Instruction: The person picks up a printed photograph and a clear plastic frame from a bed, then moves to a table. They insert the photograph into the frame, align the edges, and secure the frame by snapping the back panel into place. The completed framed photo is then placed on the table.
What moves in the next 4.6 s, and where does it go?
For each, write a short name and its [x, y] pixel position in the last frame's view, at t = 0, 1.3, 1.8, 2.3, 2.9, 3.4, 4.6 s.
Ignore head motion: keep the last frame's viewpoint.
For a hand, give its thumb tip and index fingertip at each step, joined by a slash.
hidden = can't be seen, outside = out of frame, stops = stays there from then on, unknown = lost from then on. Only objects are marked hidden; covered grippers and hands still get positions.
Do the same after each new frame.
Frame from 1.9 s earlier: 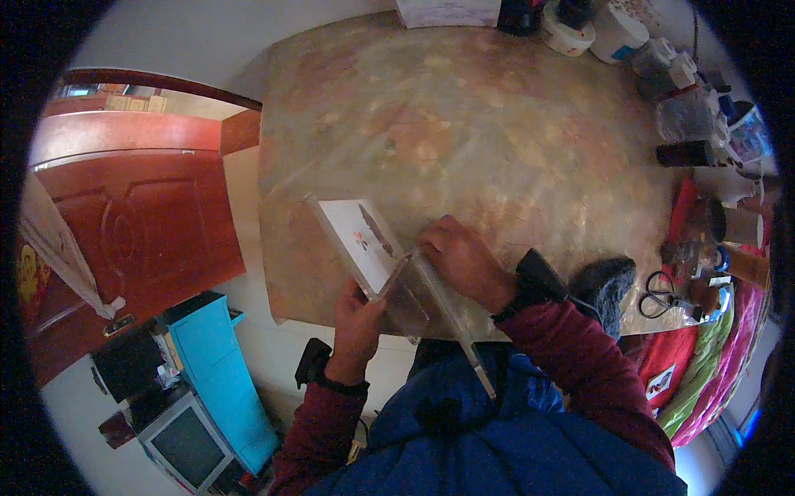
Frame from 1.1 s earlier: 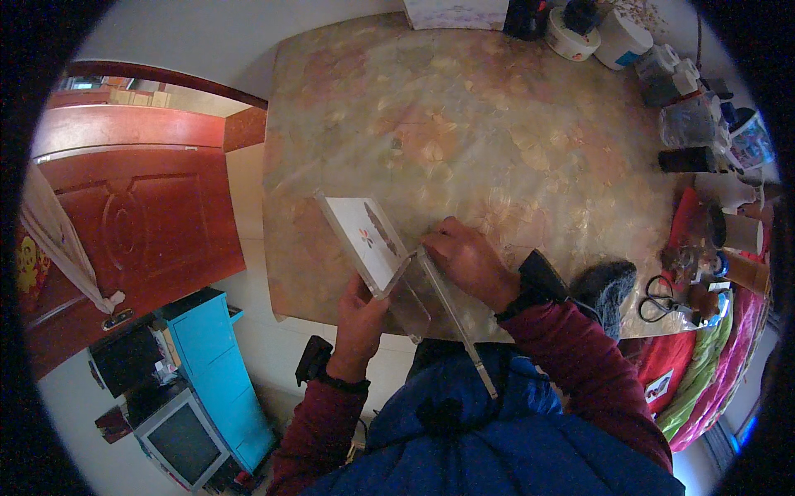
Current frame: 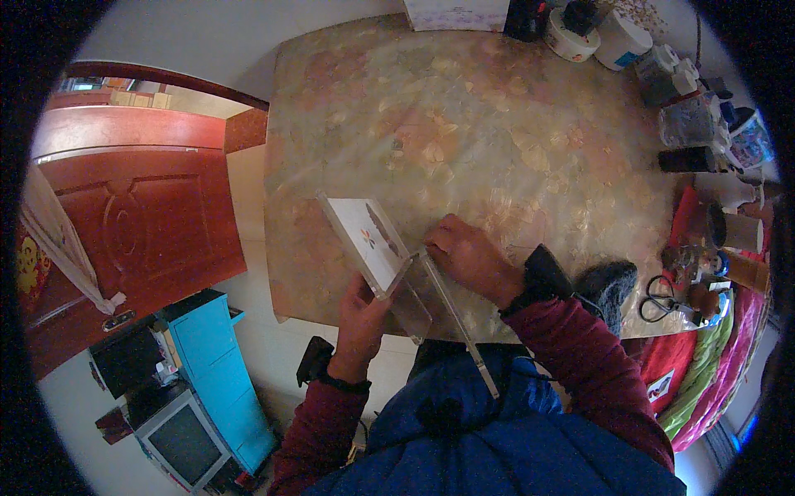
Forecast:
clear acrylic double photo frame: [405, 275] [417, 274] [425, 275] [423, 274] [400, 276] stops

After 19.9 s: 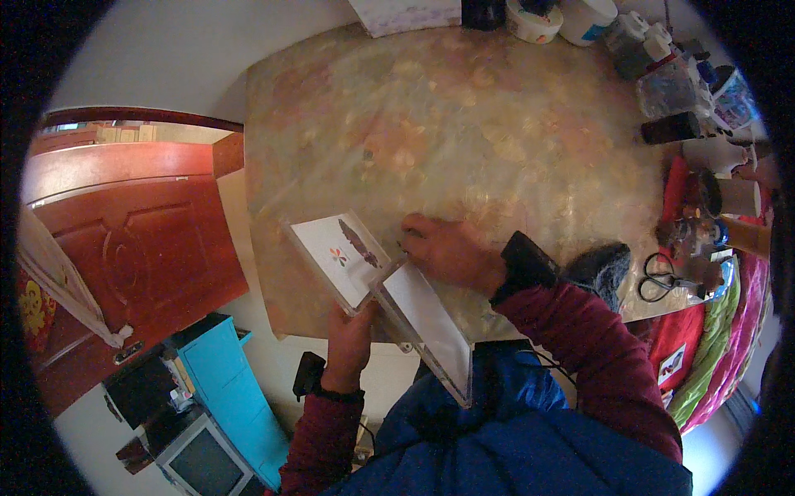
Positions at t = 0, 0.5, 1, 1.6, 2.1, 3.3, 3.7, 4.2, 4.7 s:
clear acrylic double photo frame: [376, 288] [379, 287] [381, 285] [382, 286] [395, 282] [419, 273] [417, 274] [415, 275] [402, 280]
left hand: [375, 299]/[372, 282] [375, 300]/[373, 280] [377, 298]/[374, 280] [379, 298]/[374, 278] [387, 297]/[378, 275] [395, 286]/[382, 266] [394, 289]/[382, 266] [393, 289]/[382, 268] [386, 293]/[378, 272]

